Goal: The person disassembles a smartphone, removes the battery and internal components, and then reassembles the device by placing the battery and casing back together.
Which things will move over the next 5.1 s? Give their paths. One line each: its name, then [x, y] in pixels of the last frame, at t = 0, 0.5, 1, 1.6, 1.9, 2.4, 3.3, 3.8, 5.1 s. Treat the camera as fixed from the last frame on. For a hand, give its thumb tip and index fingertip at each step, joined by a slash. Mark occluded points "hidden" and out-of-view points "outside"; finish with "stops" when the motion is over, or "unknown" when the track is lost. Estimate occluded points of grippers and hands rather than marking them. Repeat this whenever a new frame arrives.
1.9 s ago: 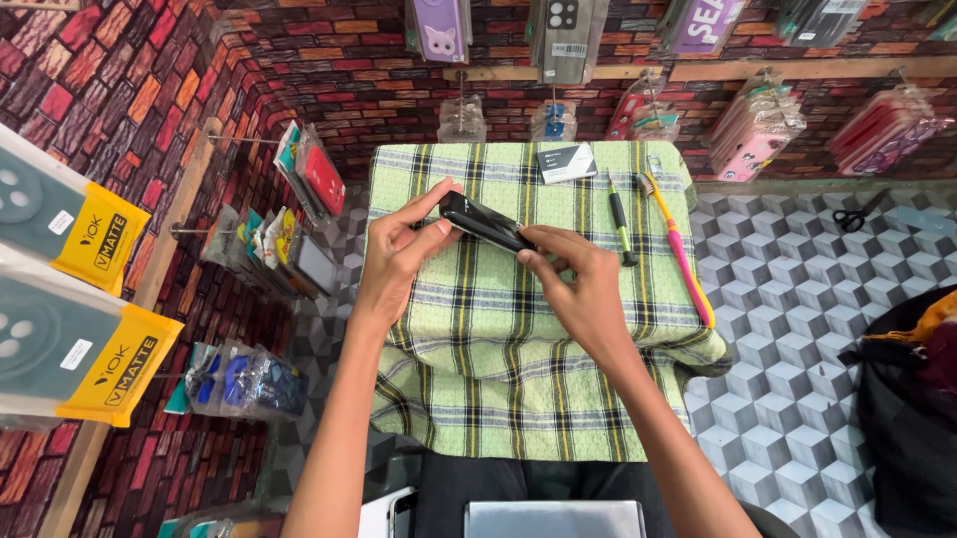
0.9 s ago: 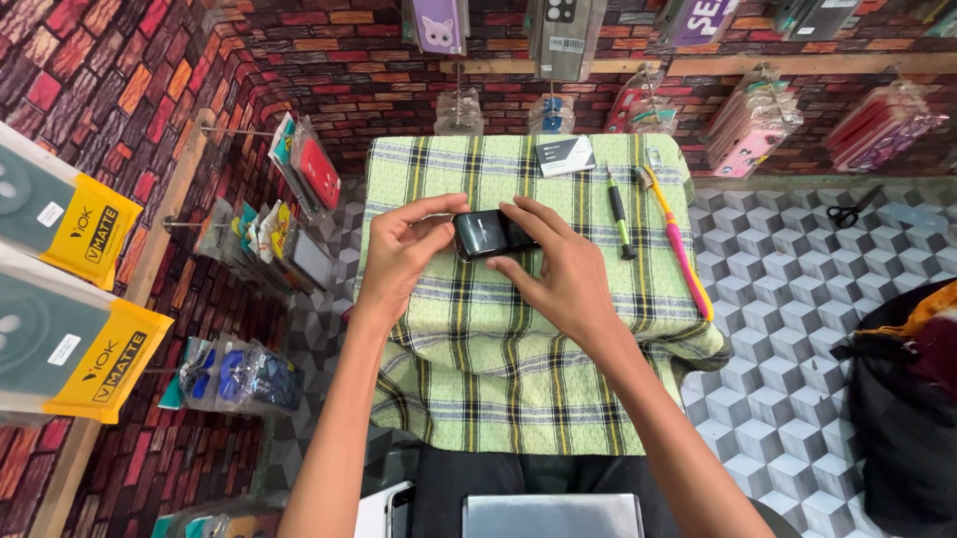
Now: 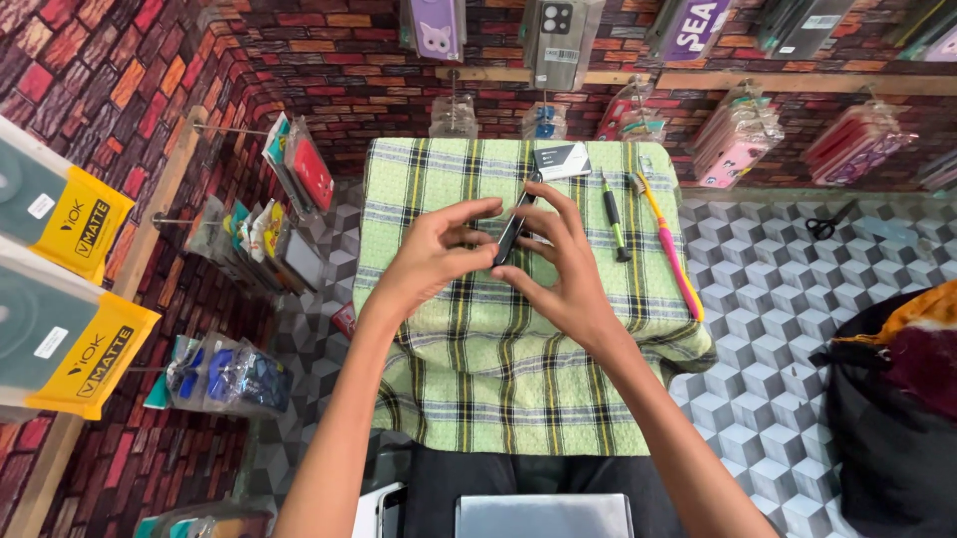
black phone back cover: [514, 229] [526, 231] [523, 239] [530, 238] [546, 219] [547, 220] [541, 217] [513, 229] [512, 210]
phone body with green circuit board: [507, 232] [522, 233] [531, 236] [539, 236] [529, 222] [494, 229] [492, 273] [498, 273] [506, 280]
black phone inner frame: hidden hidden hidden [525, 239] [537, 221] [547, 220] [539, 219] [513, 232] [510, 212]
left hand: [494, 250]/[498, 197] [526, 226]/[547, 175] [539, 201]/[543, 188] [537, 176]/[538, 163] [509, 172]/[526, 151] [461, 194]/[471, 164] [493, 309]/[473, 232] [520, 284]/[487, 234] [514, 193]/[494, 149]
right hand: [491, 274]/[510, 204] [507, 283]/[550, 177] [513, 290]/[545, 182] [530, 283]/[540, 181] [547, 270]/[552, 176] [561, 237]/[581, 178] [561, 249]/[559, 225] [549, 257]/[547, 234] [523, 266]/[536, 229]

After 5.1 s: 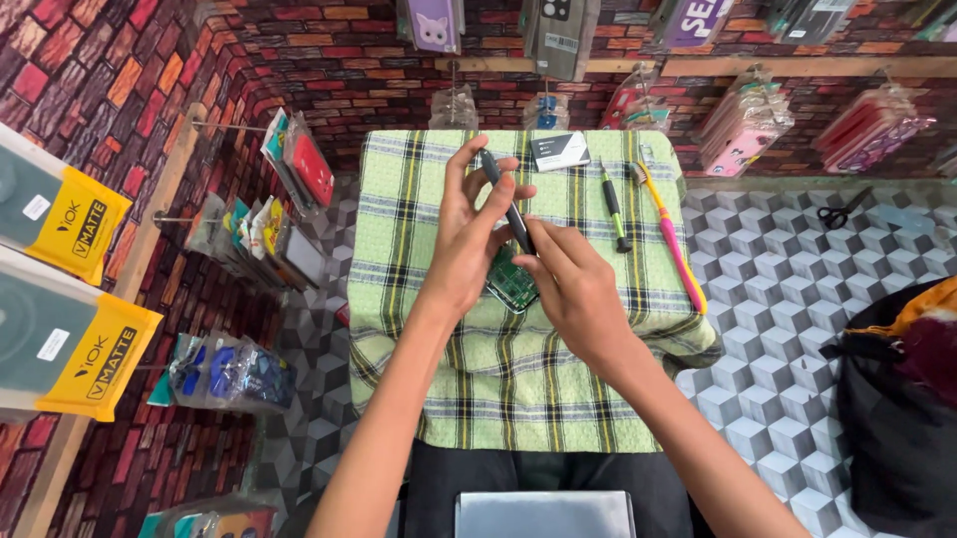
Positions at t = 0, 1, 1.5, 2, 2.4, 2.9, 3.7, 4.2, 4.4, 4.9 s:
black phone back cover: [505, 202] [532, 229] [532, 236] [528, 249] [528, 242] [554, 209] [531, 199] [536, 206] [539, 204] [545, 208]
black phone inner frame: [504, 203] [532, 230] [532, 237] [528, 250] [529, 244] [555, 212] [529, 204] [533, 208] stops
left hand: [507, 184]/[487, 140] [546, 207]/[559, 170] [545, 209]/[569, 183] [552, 211]/[577, 198] [551, 203]/[576, 196] [539, 241]/[563, 188] [533, 190]/[529, 167] [546, 191]/[544, 172] [543, 192]/[547, 169] [549, 208]/[545, 155]
right hand: [517, 259]/[530, 220] [558, 215]/[552, 178] [561, 212]/[568, 184] [557, 268]/[525, 248] [549, 263]/[527, 239] [593, 209]/[593, 184] [544, 202]/[551, 159] [552, 185]/[520, 157] [557, 179]/[538, 159] [560, 185]/[540, 162]

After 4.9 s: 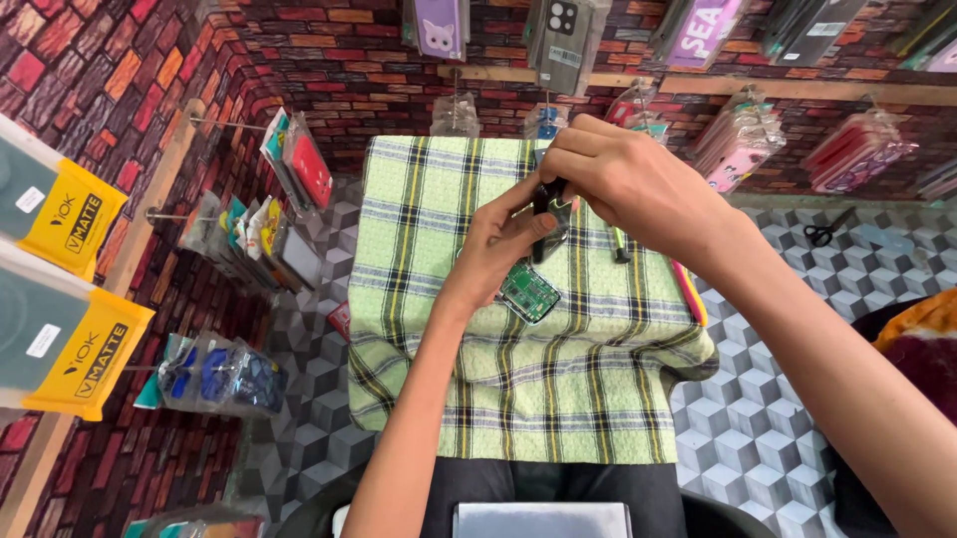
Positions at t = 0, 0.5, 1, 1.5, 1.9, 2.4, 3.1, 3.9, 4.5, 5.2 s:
black phone back cover: [553, 218] [557, 230] [592, 153] [429, 172] [417, 182] [401, 196] stops
black phone inner frame: [546, 220] [536, 207] [484, 195] [312, 215] [383, 200] [526, 186] [542, 175] [461, 168] [466, 166] [459, 174]
red phone battery: hidden [541, 201] [488, 185] [309, 203] [410, 197] [528, 186] [535, 203] [535, 192] [532, 177] [508, 151]
left hand: [557, 218]/[553, 164] [517, 176]/[547, 157] [468, 172]/[451, 140] [280, 189]/[281, 182] [399, 202]/[393, 176] [518, 196]/[522, 184] [523, 196]/[536, 175] [495, 185]/[452, 128] [488, 203]/[489, 154] [471, 207]/[478, 156]
right hand: [570, 196]/[552, 172] [592, 204]/[559, 189] [660, 160]/[670, 148] [450, 215]/[440, 203] [464, 225]/[462, 176] [537, 220]/[550, 193] [543, 212]/[543, 188] [546, 216]/[562, 174] [540, 204]/[558, 161] [533, 178]/[533, 127]

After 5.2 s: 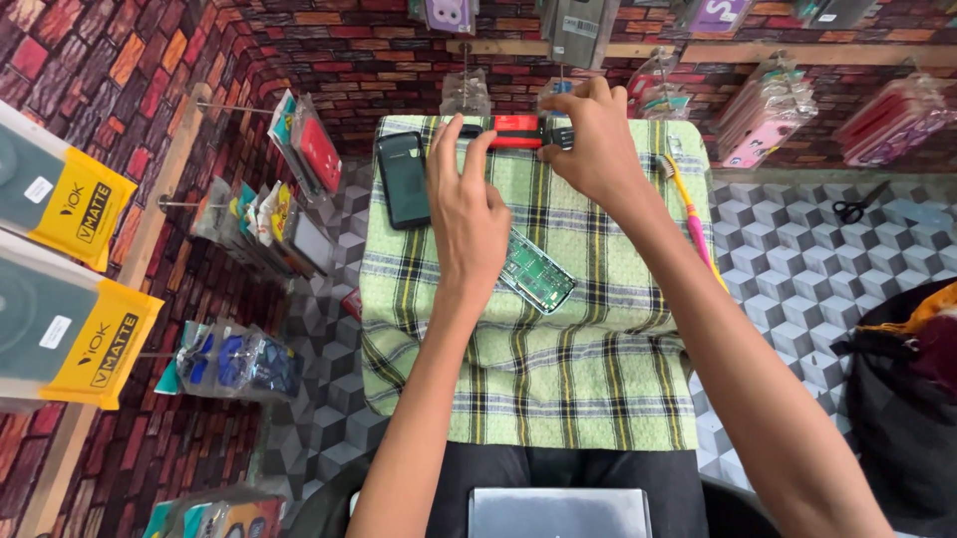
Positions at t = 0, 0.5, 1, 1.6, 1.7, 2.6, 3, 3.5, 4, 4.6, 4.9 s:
black phone back cover: [404, 179] [404, 179] [404, 179] [404, 179] [404, 179] [404, 179] [406, 187] [391, 197] [388, 205] [381, 204] [376, 187]
black phone inner frame: [467, 154] [452, 157] [456, 160] [447, 178] [447, 178] [447, 178] [447, 178] [447, 178] [428, 188] stops
red phone battery: [517, 131] [510, 136] [544, 66] [520, 127] [497, 133] [442, 140] [464, 137] [432, 153] [434, 176] stops
left hand: [480, 190]/[487, 137] [481, 176]/[469, 140] [473, 166]/[460, 135] [436, 163]/[446, 131] [425, 167]/[436, 132] [380, 186]/[360, 157] [416, 205]/[397, 169] [368, 210]/[360, 168] [394, 200]/[356, 162] [397, 198]/[352, 156] [407, 194]/[352, 155]
right hand: [543, 160]/[543, 105] [533, 158]/[534, 99] [562, 92]/[573, 44] [529, 149]/[545, 114] [501, 154]/[522, 127] [434, 160]/[466, 135] [464, 156]/[492, 120] [431, 169]/[459, 131] [428, 183]/[458, 171] [431, 187]/[456, 159] [469, 225]/[493, 174]

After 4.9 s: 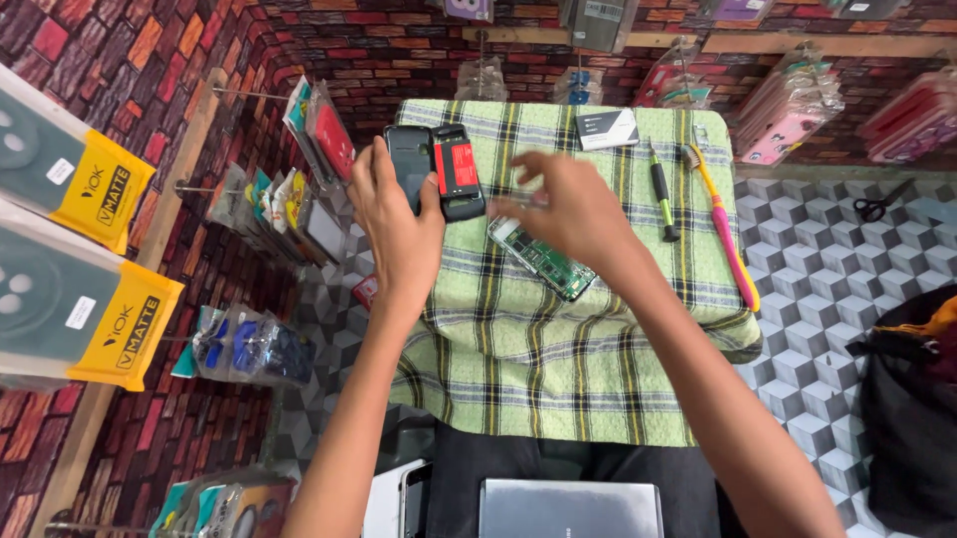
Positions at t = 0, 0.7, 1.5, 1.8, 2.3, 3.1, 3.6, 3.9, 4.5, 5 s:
black phone back cover: [410, 169] [413, 172] [433, 171] [432, 172] [430, 174] [429, 175] [410, 178] [416, 185] stops
phone body with green circuit board: [544, 256] [574, 233] [579, 234] [577, 237] [572, 238] [574, 237] [576, 234] [577, 236] [460, 168] [437, 176]
red phone battery: [456, 167] [458, 172] [481, 167] [480, 168] [478, 169] [493, 181] stops
left hand: [430, 179]/[377, 139] [469, 195]/[436, 154] [474, 192]/[456, 155] [472, 193]/[456, 156] [471, 194]/[455, 157] [447, 188]/[436, 150] [433, 185]/[408, 156] [429, 176]/[402, 152] [440, 392]/[435, 381] [401, 510]/[412, 467]
right hand: [493, 212]/[517, 161] [595, 267]/[570, 244] [598, 265]/[584, 241] [596, 265]/[582, 241] [594, 267]/[580, 243] [598, 266]/[581, 241] [598, 265]/[582, 240] [585, 268]/[582, 235] [443, 181]/[487, 159] [602, 125]/[632, 121]

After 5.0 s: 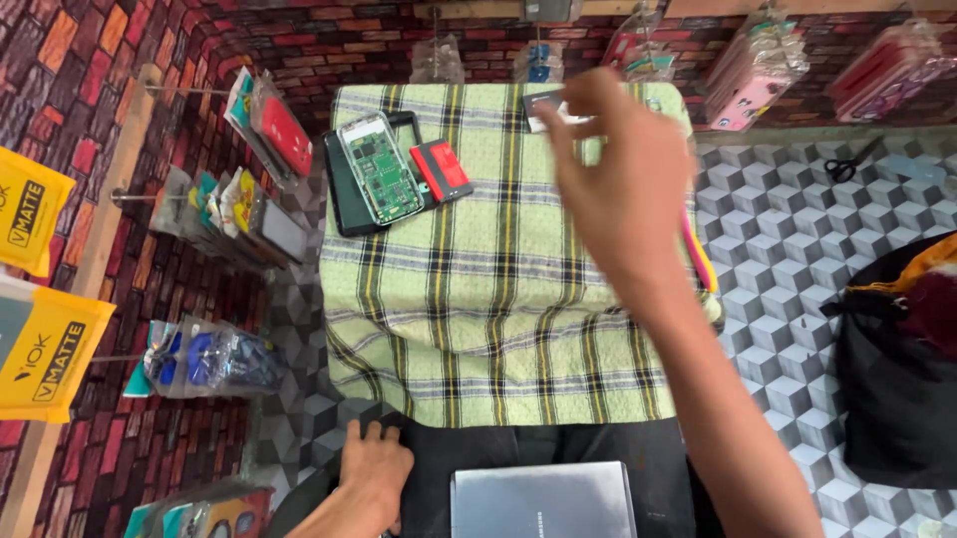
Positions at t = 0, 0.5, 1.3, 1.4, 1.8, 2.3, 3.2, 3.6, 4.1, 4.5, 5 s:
white smartphone with open back: hidden hidden [500, 300] [523, 254] [535, 208] [540, 222] [550, 213] [542, 215] [539, 216] stops
black and green screwdriver: [615, 172] [615, 172] [615, 172] [615, 172] [615, 172] [649, 175] [599, 83] [539, 120] [519, 121] [635, 137] [647, 194]
left hand: [379, 510]/[389, 465] [386, 487]/[374, 467] [445, 343]/[457, 322] [486, 278]/[502, 265] [471, 266]/[516, 220] [514, 275]/[514, 195] [511, 268]/[509, 235] [507, 267]/[505, 238] [508, 268]/[503, 220] [506, 270]/[491, 198] [502, 269]/[487, 201]
right hand: [536, 104]/[568, 98] [708, 152]/[713, 143] [681, 205]/[677, 192] [685, 203]/[679, 192] [637, 207]/[660, 184] [660, 184]/[669, 155] [595, 81]/[649, 27] [519, 132]/[526, 113] [502, 124]/[515, 117] [598, 154]/[607, 148] [616, 207]/[613, 197]

